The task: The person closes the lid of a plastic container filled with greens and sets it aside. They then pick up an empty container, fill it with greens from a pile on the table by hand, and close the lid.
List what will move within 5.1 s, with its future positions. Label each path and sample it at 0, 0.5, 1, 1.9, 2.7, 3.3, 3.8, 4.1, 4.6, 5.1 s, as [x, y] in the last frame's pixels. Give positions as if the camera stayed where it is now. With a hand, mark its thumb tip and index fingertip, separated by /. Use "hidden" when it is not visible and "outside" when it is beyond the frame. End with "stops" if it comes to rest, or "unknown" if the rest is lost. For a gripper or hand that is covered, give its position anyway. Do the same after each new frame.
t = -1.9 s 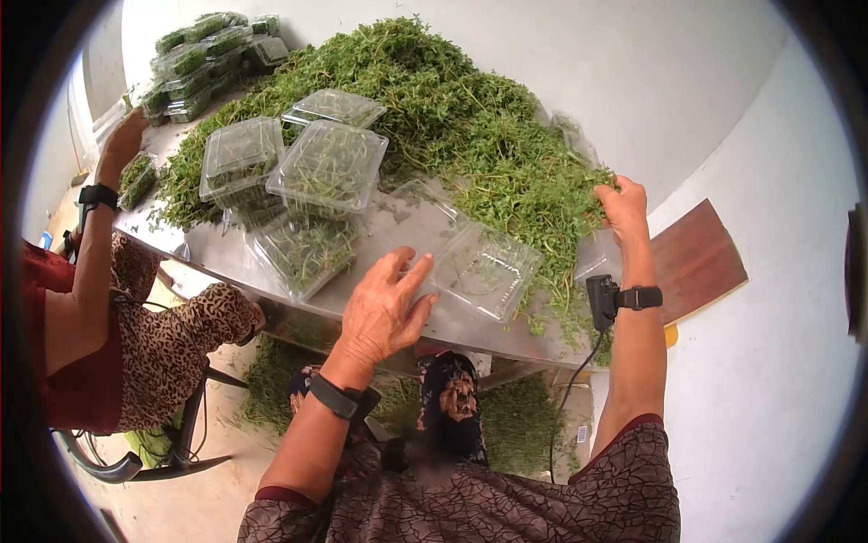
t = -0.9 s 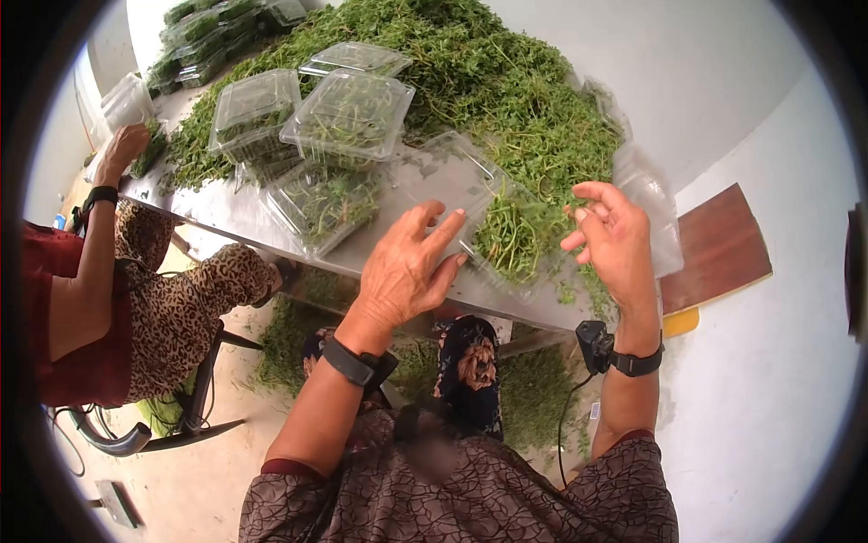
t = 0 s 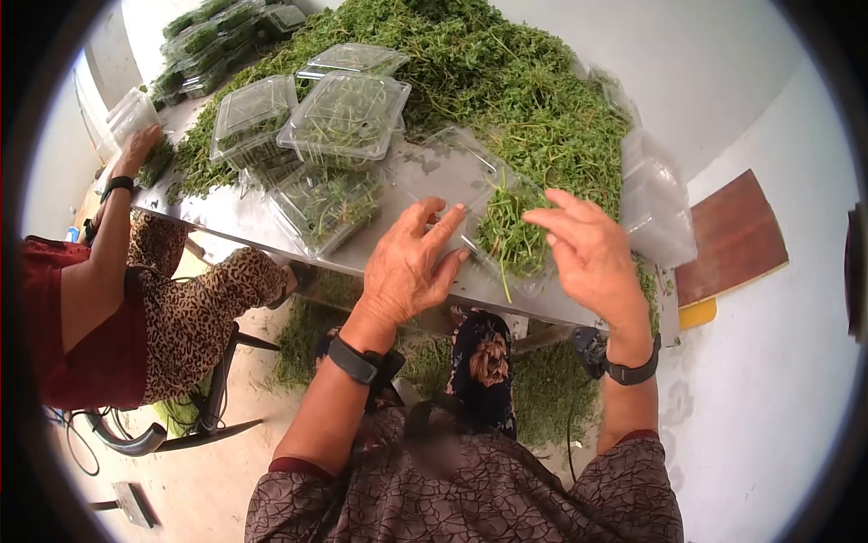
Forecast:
right hand: [557, 235]/[540, 210] [558, 246]/[541, 243] [525, 237]/[503, 233] [517, 277]/[510, 250] [580, 226]/[567, 217] [584, 224]/[570, 207] [509, 241]/[496, 231] [515, 244]/[498, 233] [501, 254]/[484, 243] [558, 230]/[547, 222]

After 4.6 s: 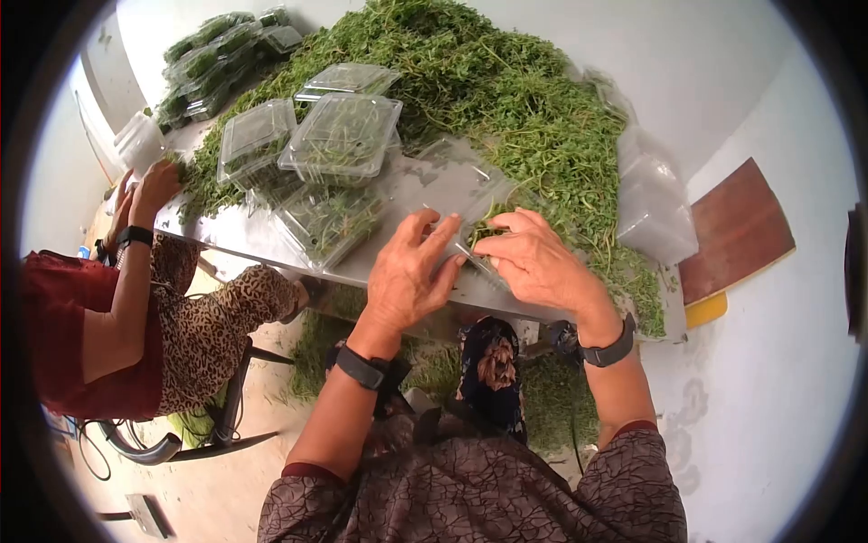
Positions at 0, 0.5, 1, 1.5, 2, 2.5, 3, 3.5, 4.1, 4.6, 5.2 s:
bunch of leafy greens: [494, 231] [507, 237] [504, 238] [504, 237] [502, 234] [510, 233] [519, 225] [509, 231] [512, 230] [507, 230] [501, 231]
left hand: [456, 260]/[458, 217] [454, 259]/[456, 219] [456, 259]/[456, 219] [453, 259]/[456, 218] [453, 260]/[454, 216] [454, 265]/[453, 215] [497, 284]/[501, 233] [504, 288]/[493, 251] [501, 287]/[493, 248] stops
right hand: [497, 259]/[481, 249] [552, 232]/[541, 225] [530, 234]/[522, 219] [530, 237]/[523, 223] [518, 267]/[511, 254] [501, 302]/[502, 270] [496, 293]/[493, 262] [531, 249]/[540, 254] [537, 202]/[530, 180] [528, 192]/[525, 192] [522, 208]/[519, 202]

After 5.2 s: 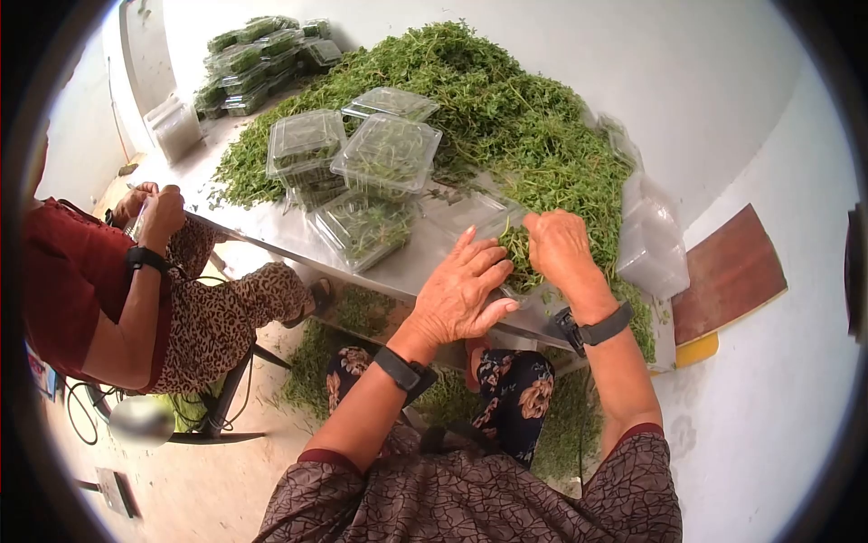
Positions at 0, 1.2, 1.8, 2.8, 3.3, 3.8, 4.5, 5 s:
clear plastic clamshell container: [488, 238] [504, 241] stops
long-stemmed green sprigs: hidden hidden [569, 209] [600, 162] [592, 166] [534, 259] [521, 259] [530, 256]
left hand: [516, 306]/[509, 264] [516, 307]/[509, 258] [511, 299]/[503, 251] [507, 295]/[498, 249] [507, 294]/[499, 248] [507, 294]/[498, 250] [506, 296]/[498, 246] [507, 299]/[501, 262]
right hand: [536, 238]/[534, 232] [547, 235]/[534, 216] [571, 205]/[572, 197] [628, 175]/[621, 166] [620, 182]/[609, 182] [573, 264]/[570, 245] [545, 284]/[538, 265] [576, 204]/[583, 185]

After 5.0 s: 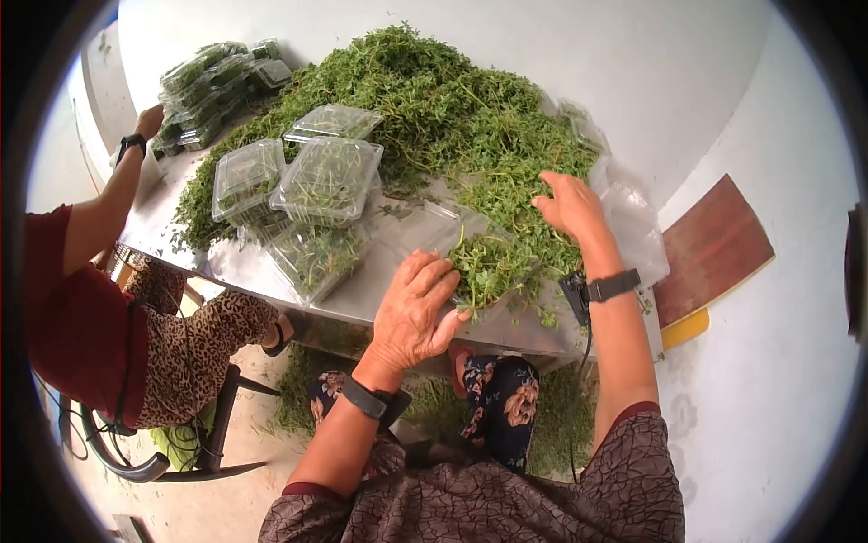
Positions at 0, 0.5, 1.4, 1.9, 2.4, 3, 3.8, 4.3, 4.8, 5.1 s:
small bunch of green sprigs: hidden [540, 202] [578, 137] [493, 233] [484, 261] [484, 261] [487, 260] [502, 263] [492, 255] [490, 259]
left hand: [466, 314]/[457, 275] [466, 313]/[455, 277] [468, 311]/[455, 278] [465, 309]/[455, 270] [462, 304]/[450, 261] [458, 324]/[458, 290] [458, 282]/[470, 277] [480, 290]/[490, 284] [489, 281]/[489, 274] [479, 286]/[479, 279]
right hand: [537, 201]/[543, 179] [546, 196]/[545, 195] [588, 134]/[585, 129] [530, 204]/[527, 205] [519, 282]/[534, 259] [510, 298]/[518, 276] [508, 301]/[517, 279] [508, 304]/[517, 281] stops

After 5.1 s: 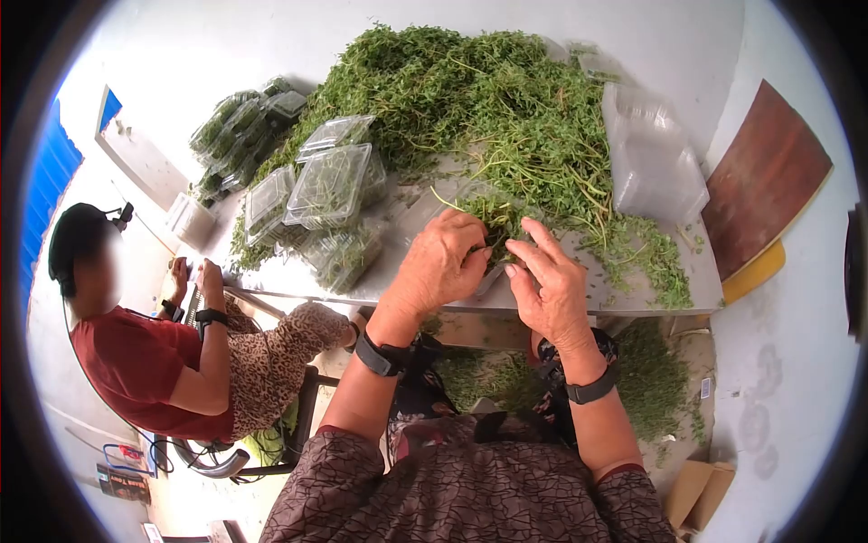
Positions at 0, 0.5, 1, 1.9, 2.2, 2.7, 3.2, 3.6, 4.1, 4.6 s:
clear plastic clamshell container: [465, 228] [461, 229] [458, 229] [457, 228] [450, 227] [451, 224] [453, 210] [446, 210] stops
left hand: [481, 251]/[481, 244] [486, 244]/[488, 226] [506, 222]/[490, 220] [482, 243]/[482, 223] [488, 255]/[483, 241] [463, 274]/[457, 247] [434, 271]/[441, 254] [440, 261]/[442, 234] [454, 272]/[453, 250] [450, 271]/[447, 253]
right hand: [512, 269]/[514, 245] [513, 270]/[512, 248] [516, 268]/[513, 244] [521, 267]/[512, 243] [521, 267]/[510, 243] [530, 262]/[524, 242] [524, 259]/[518, 246] [508, 259]/[502, 238] [483, 245]/[489, 231] [489, 218]/[487, 205]

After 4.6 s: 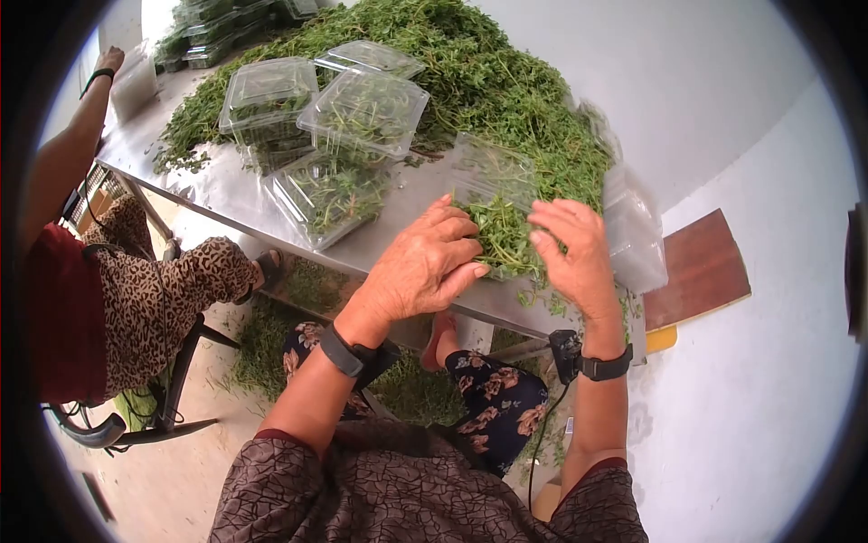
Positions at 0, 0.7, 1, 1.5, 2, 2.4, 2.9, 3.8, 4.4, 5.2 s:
thin green sprig: hidden hidden hidden hidden hidden hidden hidden hidden [580, 203] [615, 172]
left hand: [480, 271]/[477, 251] [482, 271]/[489, 218] [484, 274]/[485, 234] [484, 275]/[486, 238] [484, 273]/[484, 241] [480, 269]/[485, 226] [430, 219]/[454, 182] [467, 237]/[474, 207] [476, 245]/[474, 211] [482, 255]/[470, 213]
right hand: [533, 235]/[531, 221] [510, 236]/[496, 215] [549, 260]/[546, 228] [539, 264]/[539, 252] [535, 247]/[527, 236] [523, 244]/[517, 229] [514, 213]/[509, 186] [538, 213]/[526, 191] [564, 199]/[580, 171] [618, 168]/[613, 163]

